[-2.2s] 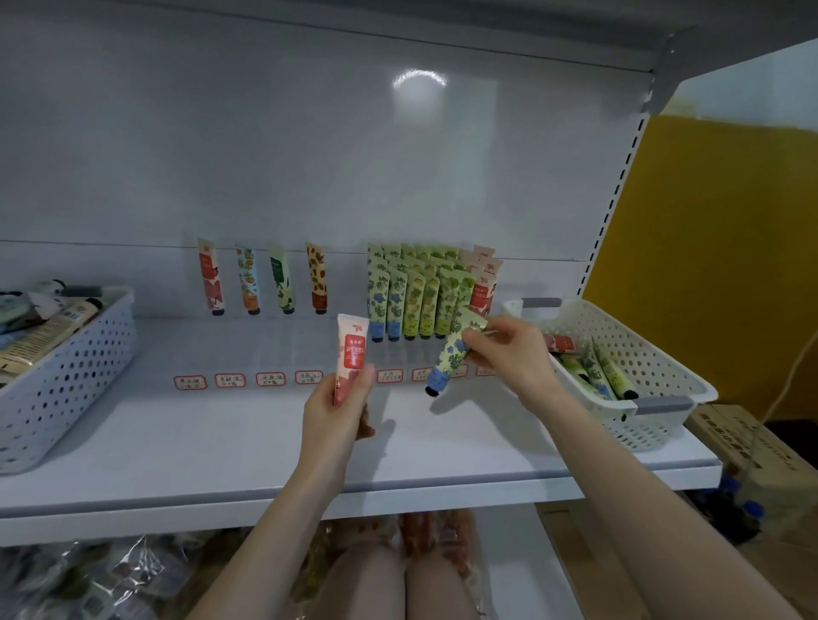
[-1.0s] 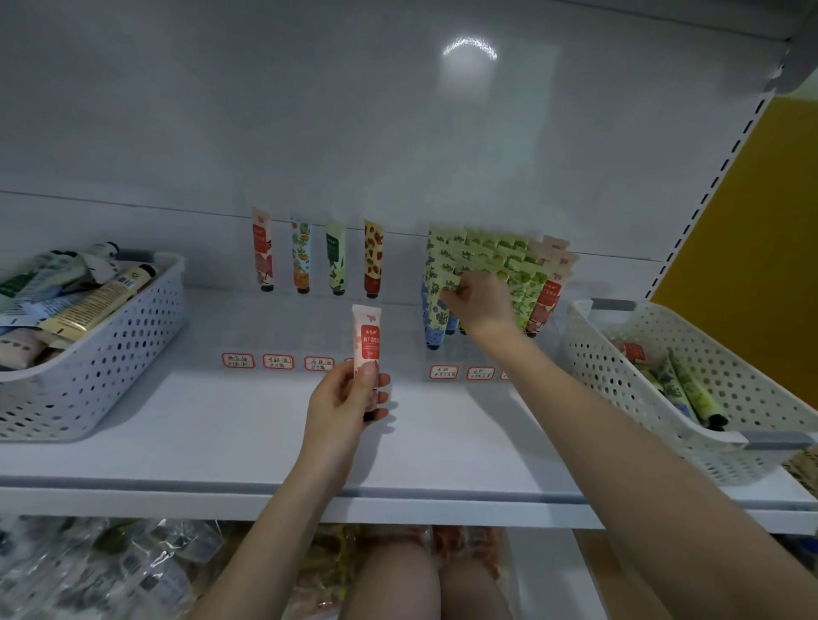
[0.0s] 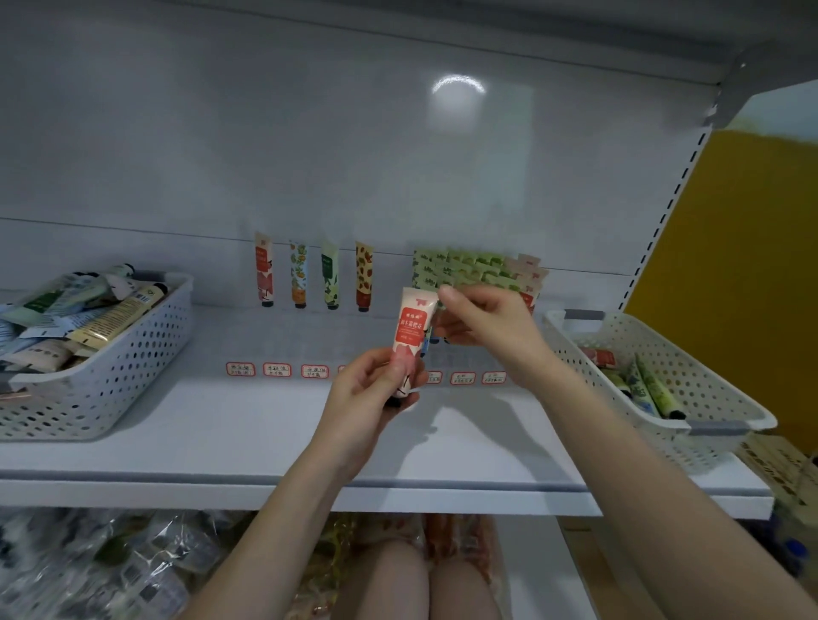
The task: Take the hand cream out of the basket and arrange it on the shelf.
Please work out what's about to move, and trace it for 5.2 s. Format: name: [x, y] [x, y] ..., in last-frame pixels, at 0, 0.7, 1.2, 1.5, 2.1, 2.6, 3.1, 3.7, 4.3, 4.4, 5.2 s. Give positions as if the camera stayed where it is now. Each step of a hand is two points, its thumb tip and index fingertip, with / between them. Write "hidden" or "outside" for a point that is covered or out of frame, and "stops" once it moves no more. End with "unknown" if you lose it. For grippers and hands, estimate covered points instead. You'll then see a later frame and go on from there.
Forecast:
pink and red hand cream tube: [409, 343] [473, 346] [579, 294] [557, 289] [540, 312] stops
left hand: [406, 354]/[413, 349] [460, 368]/[463, 365] [524, 416]/[504, 394] [519, 421]/[498, 412] [519, 420]/[500, 404] [518, 420]/[500, 405] [519, 420]/[500, 412] [564, 370]/[550, 373] [597, 351]/[592, 355] [590, 357]/[587, 354] [591, 366]/[587, 363]
right hand: [437, 291]/[432, 303] [485, 327]/[490, 337] [598, 270]/[597, 274] [576, 267]/[568, 278] [552, 288]/[549, 300] [554, 291]/[554, 304] [549, 292]/[557, 285] [661, 330]/[661, 335] [648, 394]/[665, 402] [647, 392]/[668, 395] [657, 394]/[675, 392]

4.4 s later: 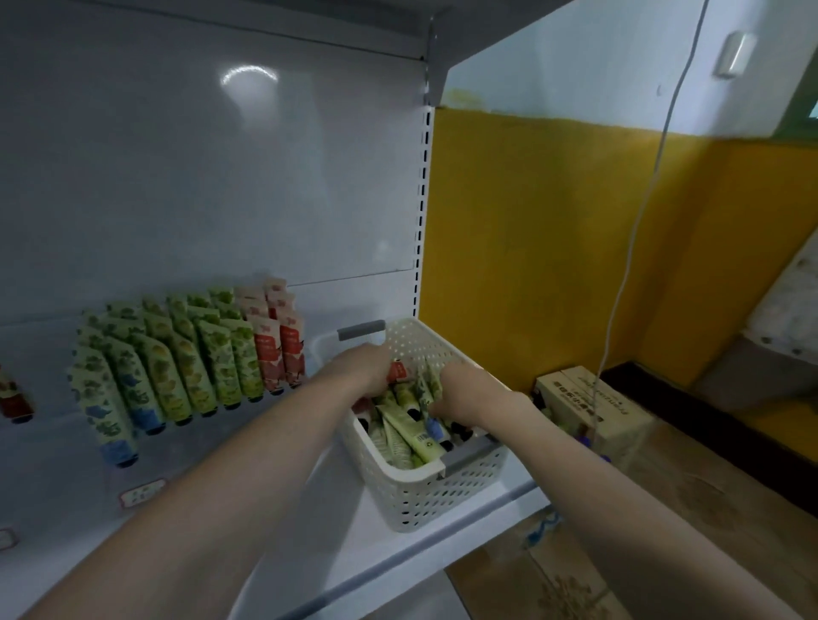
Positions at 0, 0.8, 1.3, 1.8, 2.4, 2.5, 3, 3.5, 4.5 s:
pink and red hand cream tube: [396, 371] [401, 367] [344, 288] [35, 427] outside outside outside outside outside
green leaf-patterned hand cream tube: [436, 382] [436, 384] [412, 317] [203, 452] [176, 475] [228, 406] [220, 370] [231, 375] [229, 373]
green leaf-patterned hand cream tube: hidden hidden [362, 248] [66, 351] outside outside outside [19, 559] [42, 540]
left hand: [378, 377]/[378, 372] [384, 385]/[383, 381] [374, 288]/[359, 290] [160, 394]/[120, 384] outside [5, 587]/outside [16, 576]/outside [51, 561]/[24, 545] [66, 554]/[58, 537]
right hand: [432, 405]/[446, 407] [441, 404]/[451, 402] [411, 348]/[417, 333] [196, 526]/[208, 488] [151, 518]/[169, 495] [203, 435]/[229, 421] [221, 390]/[223, 395] [231, 394]/[234, 404] [237, 383]/[259, 371]

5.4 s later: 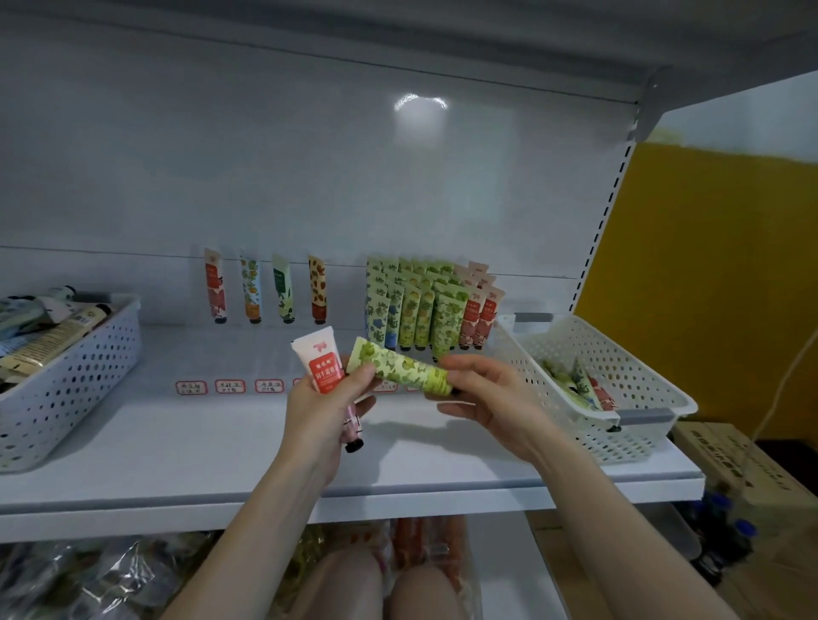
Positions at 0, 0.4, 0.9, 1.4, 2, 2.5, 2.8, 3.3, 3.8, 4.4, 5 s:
pink and red hand cream tube: [331, 382] [364, 375] [363, 401] [370, 399] [370, 400] [377, 401] [376, 400] [394, 390] [447, 367] [496, 313] [479, 330]
green leaf-patterned hand cream tube: [401, 369] [419, 390] [484, 325] [471, 321] [461, 327] stops
left hand: [374, 365]/[366, 358] [404, 361]/[396, 349] [394, 380]/[386, 392] [386, 390]/[386, 385] [384, 392]/[385, 385] [392, 393]/[395, 389] [390, 391]/[387, 377] [399, 382]/[406, 371] [437, 380]/[431, 377] [454, 425]/[437, 433] [456, 424]/[440, 424]
right hand: [444, 375]/[435, 366] [424, 413]/[421, 395] [474, 331]/[481, 344] [466, 333]/[475, 345] [459, 340]/[461, 344] [457, 343]/[458, 343] [458, 342]/[456, 341] [447, 341]/[442, 350] [463, 342]/[462, 345] [513, 287]/[514, 292] [483, 304]/[487, 306]

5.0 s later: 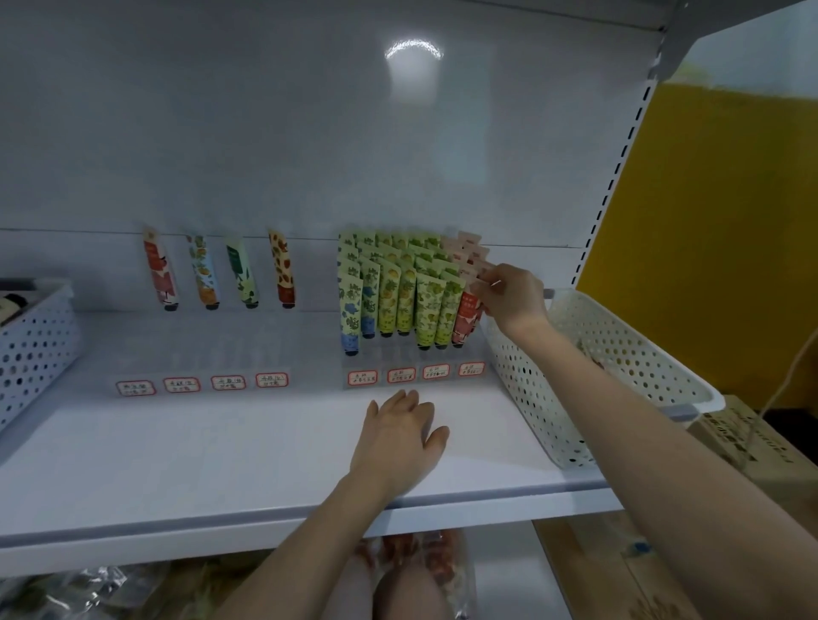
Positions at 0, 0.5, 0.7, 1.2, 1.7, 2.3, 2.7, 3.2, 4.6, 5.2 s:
green and blue floral hand cream tube: hidden hidden hidden hidden hidden hidden hidden hidden [592, 343] [553, 273]
yellow-green hand cream tube: hidden hidden hidden hidden hidden hidden hidden hidden [587, 312] [417, 308]
green and blue floral hand cream tube: hidden hidden hidden hidden hidden hidden hidden hidden [569, 360] [417, 362]
left hand: [442, 422]/[426, 419] [442, 421]/[426, 418] [441, 422]/[427, 419] [441, 421]/[422, 426] [441, 418]/[423, 436] [568, 341]/[544, 350] [591, 385]/[569, 372] [588, 396]/[557, 371] [584, 309]/[571, 282] [406, 287]/[409, 295]
right hand: [474, 281]/[478, 284] [474, 284]/[474, 290] [474, 283]/[477, 295] [478, 293]/[475, 276] [486, 282]/[497, 265] [614, 350]/[626, 361] [593, 391]/[593, 376] [586, 387]/[608, 381] [607, 355]/[606, 346] [541, 293]/[536, 293]

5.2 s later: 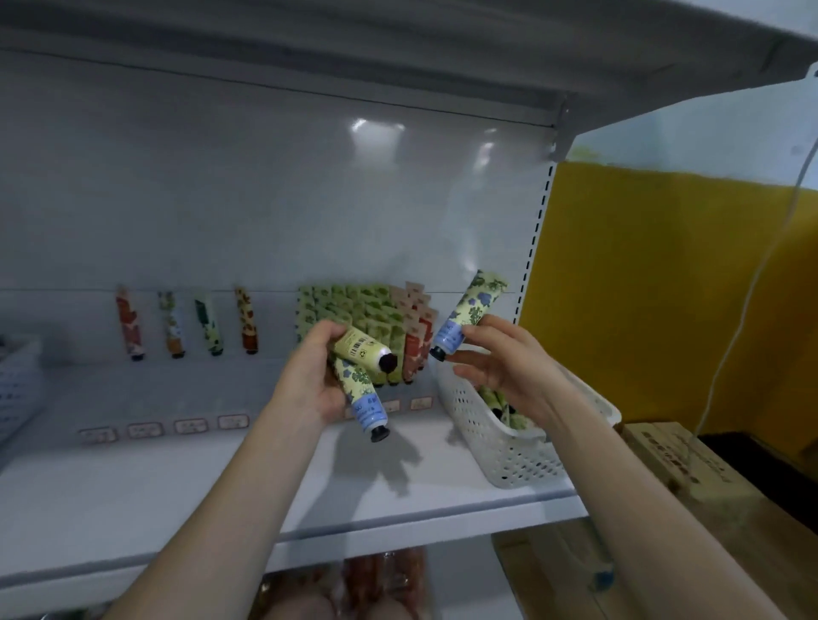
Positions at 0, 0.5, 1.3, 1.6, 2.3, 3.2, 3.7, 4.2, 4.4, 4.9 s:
green and blue floral hand cream tube: [467, 314] [366, 341] [331, 349] [330, 350] [330, 352] [321, 355] [328, 354] stops
yellow-green hand cream tube: [359, 348] [189, 413] [158, 419] [163, 419] [161, 421] [193, 412] [176, 414] [183, 414] stops
green and blue floral hand cream tube: [360, 394] [211, 465] [180, 472] [184, 472] [183, 475] [209, 473] [192, 473] [198, 473] stops
left hand: [350, 330]/[352, 337] [200, 389]/[201, 383] [170, 396]/[170, 391] [175, 396]/[177, 390] [168, 394]/[173, 385] [206, 378]/[213, 369] [189, 380]/[192, 373] [194, 381]/[200, 375] stops
right hand: [458, 331]/[455, 331] [350, 354]/[361, 353] [331, 357]/[340, 372] [329, 357]/[335, 370] [329, 360]/[338, 368] [337, 372]/[329, 380] [333, 342]/[337, 359] [330, 343]/[336, 358] [330, 343]/[334, 357] [339, 343]/[350, 351]

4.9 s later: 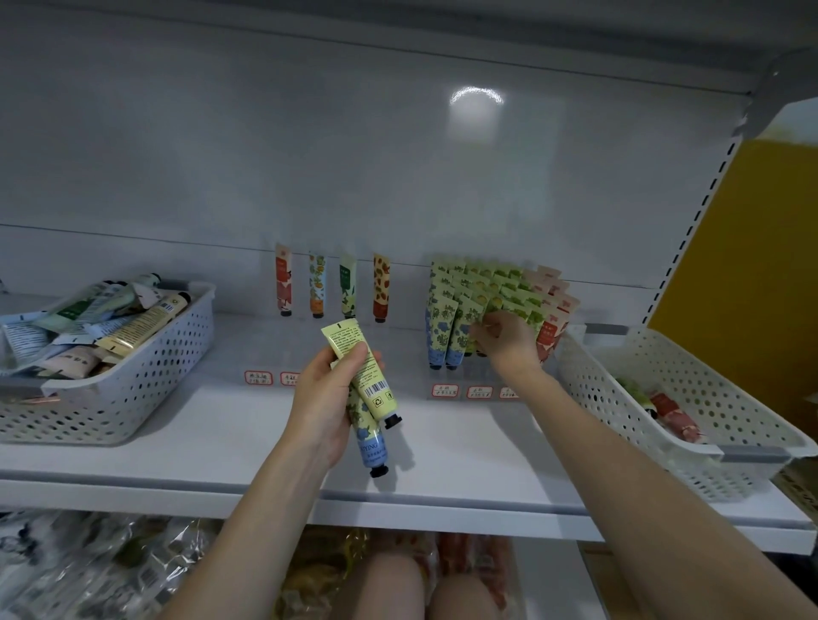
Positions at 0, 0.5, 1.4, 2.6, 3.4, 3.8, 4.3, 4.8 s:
yellow-green hand cream tube: [363, 372] [378, 364] [484, 362] [480, 331] [480, 333] [485, 335] [485, 335] hidden
green and blue floral hand cream tube: [367, 428] [383, 423] [389, 412] [375, 401] [379, 390] [410, 376] [431, 396] [467, 327]
left hand: [365, 342]/[370, 337] [388, 328]/[391, 337] [387, 361]/[389, 348] [370, 359]/[379, 352] [371, 346]/[380, 340] [397, 324]/[410, 317] [425, 335]/[436, 341] [416, 424]/[401, 418]
right hand: [475, 322]/[482, 331] [390, 410]/[396, 388] [474, 379]/[481, 383] [478, 343]/[487, 359] [491, 339]/[487, 343] [432, 404]/[432, 389] [424, 416]/[435, 416] [462, 342]/[474, 352]

